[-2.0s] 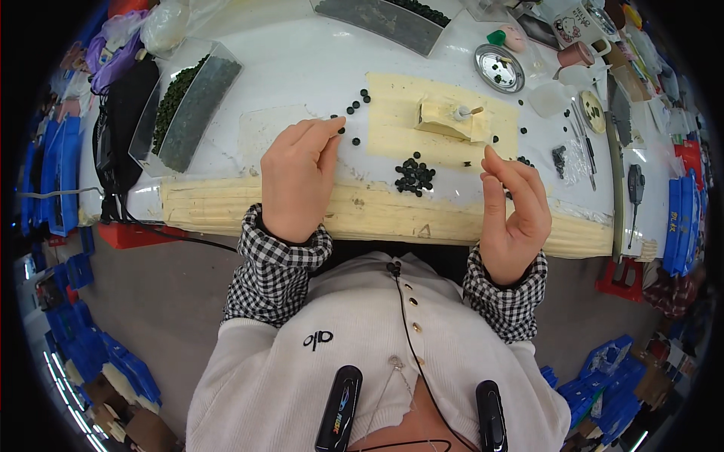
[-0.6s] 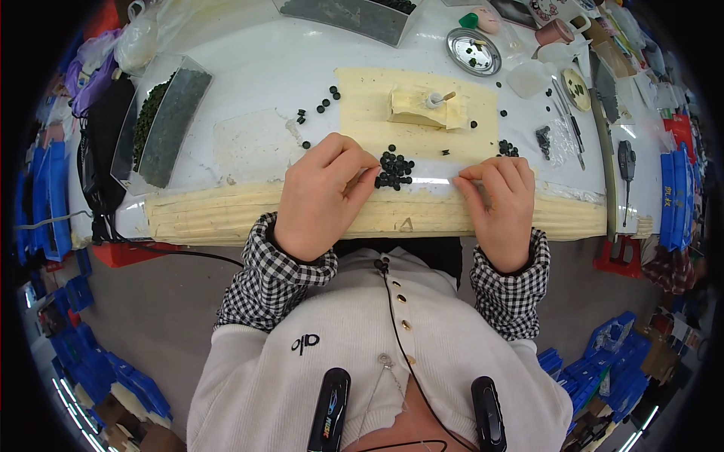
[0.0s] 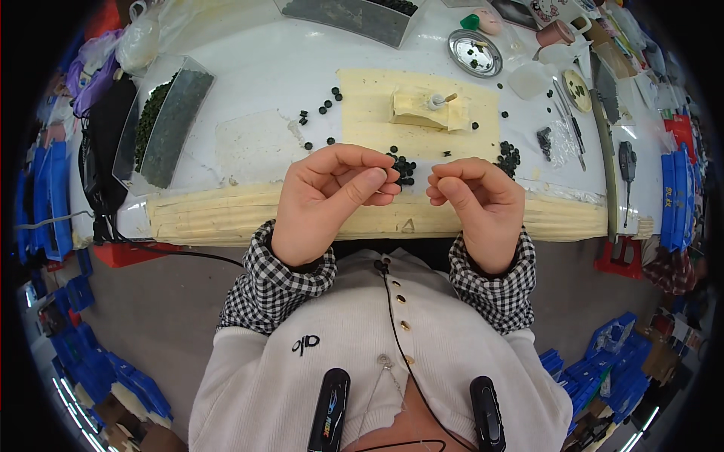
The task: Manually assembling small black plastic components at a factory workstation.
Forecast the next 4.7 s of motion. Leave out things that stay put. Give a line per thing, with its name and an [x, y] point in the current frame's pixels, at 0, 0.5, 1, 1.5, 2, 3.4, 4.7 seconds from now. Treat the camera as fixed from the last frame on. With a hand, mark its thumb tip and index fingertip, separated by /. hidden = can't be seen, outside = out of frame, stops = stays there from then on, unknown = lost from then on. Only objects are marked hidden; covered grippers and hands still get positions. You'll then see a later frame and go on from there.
small black plastic cap: hidden [430, 176] [421, 173] [421, 172] [415, 174] [402, 175] [402, 177]
left hand: [377, 176]/[385, 164] [387, 187]/[397, 166] [387, 187]/[394, 163] [392, 189]/[399, 168] [394, 191]/[401, 169] [384, 187]/[389, 172] [384, 188]/[390, 170]
right hand: [441, 185]/[437, 164] [433, 184]/[424, 167] [423, 186]/[422, 170] [423, 187]/[422, 170] [417, 190]/[419, 175] [411, 199]/[406, 175] [412, 204]/[405, 176]

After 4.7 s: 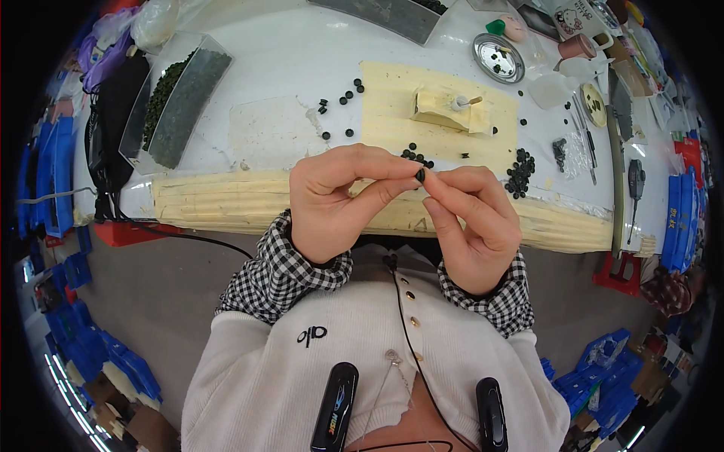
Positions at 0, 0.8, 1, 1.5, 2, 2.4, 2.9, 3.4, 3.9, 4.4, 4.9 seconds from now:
small black plastic disc: [419, 175] [417, 181] [418, 182] [419, 176] [418, 177] [418, 177] [416, 178] [417, 190] [418, 195] [419, 188] [419, 187]
small black plastic cap: [422, 175] [420, 180] [421, 182] [423, 176] [422, 177] [421, 177] [420, 178] [421, 190] [421, 195] [422, 188] [422, 187]
left hand: [402, 185]/[411, 167] [400, 188]/[408, 171] [402, 191]/[409, 174] [403, 186]/[410, 166] [402, 189]/[410, 169] [403, 189]/[407, 168] [403, 192]/[407, 170] [401, 201]/[405, 182] [400, 203]/[407, 188] [402, 197]/[409, 179] [402, 196]/[410, 177]

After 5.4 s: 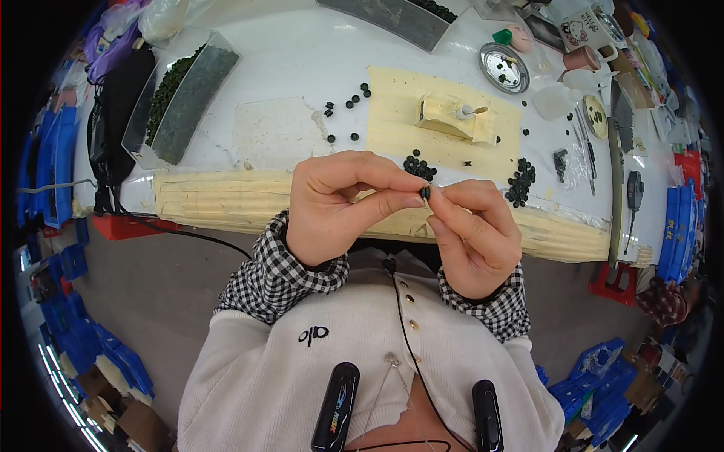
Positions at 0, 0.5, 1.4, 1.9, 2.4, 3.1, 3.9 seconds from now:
small black plastic disc: [424, 193] [424, 195] [406, 167] [409, 175] [411, 175] [409, 174] [400, 157]
small black plastic cap: [428, 193] [427, 195] [407, 167] [410, 175] [412, 176] [410, 174] [402, 157]
thin needle applicator with tan handle: [477, 111] [477, 111] [482, 110] [466, 166] [449, 165] [453, 163] [477, 114]
left hand: [407, 202]/[416, 185] [405, 203]/[417, 186] [388, 168]/[407, 157] [387, 172]/[411, 166] [389, 170]/[414, 167] [386, 170]/[414, 164] [388, 170]/[388, 147]
right hand: [430, 216]/[430, 192] [430, 218]/[429, 195] [481, 118]/[490, 105] [484, 160]/[487, 148] [474, 158]/[469, 147] [482, 153]/[478, 144] [480, 129]/[492, 109]

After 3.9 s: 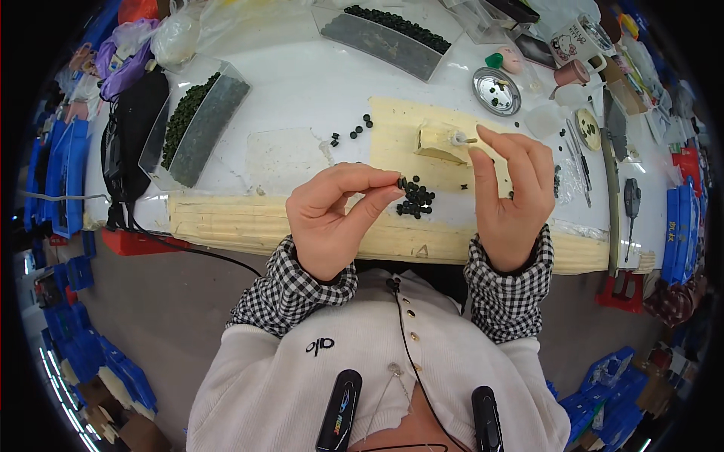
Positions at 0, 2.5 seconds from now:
small black plastic disc: [400, 183] [412, 198]
small black plastic cap: [403, 183] [415, 198]
left hand: [390, 196]/[390, 175] [398, 206]/[404, 188]
right hand: [473, 154]/[483, 134] [423, 222]/[421, 196]

